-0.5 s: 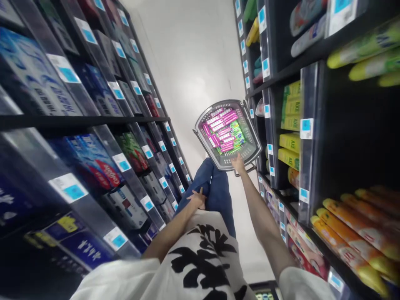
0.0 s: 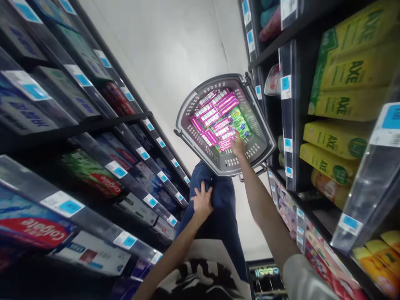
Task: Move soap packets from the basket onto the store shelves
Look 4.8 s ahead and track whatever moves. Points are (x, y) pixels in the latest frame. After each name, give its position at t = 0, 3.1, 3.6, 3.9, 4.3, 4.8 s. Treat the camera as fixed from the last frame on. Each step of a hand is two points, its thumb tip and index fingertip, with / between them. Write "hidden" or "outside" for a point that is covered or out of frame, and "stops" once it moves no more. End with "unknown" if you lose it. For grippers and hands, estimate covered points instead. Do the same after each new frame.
pink soap packet: (227, 142) outside outside outside outside outside

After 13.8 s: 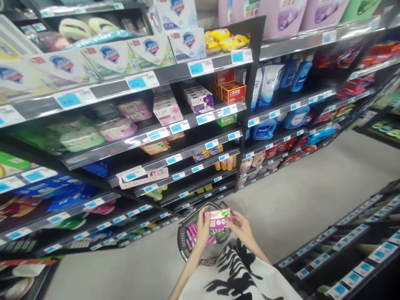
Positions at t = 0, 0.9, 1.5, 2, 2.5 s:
pink soap packet: (218, 219) (198, 215) (225, 228) (223, 219) (203, 140)
left hand: (209, 213)/(208, 209) (206, 217)/(205, 215) (221, 229)/(221, 219) (223, 229)/(220, 215) (201, 145)/(198, 135)
right hand: (227, 222)/(229, 213) (231, 232)/(227, 232) (229, 230)/(231, 221) (232, 223)/(231, 214) (242, 219)/(239, 214)

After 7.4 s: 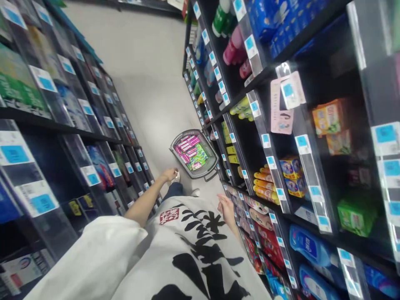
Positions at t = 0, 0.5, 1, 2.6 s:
pink soap packet: hidden (195, 165) (195, 165) (207, 187)
left hand: (176, 174)/(178, 172) (180, 196)/(176, 197) (192, 201)/(182, 195) (201, 173)/(201, 169)
right hand: (219, 197)/(216, 196) (219, 174)/(216, 174) (209, 159)/(209, 161) (198, 198)/(212, 178)

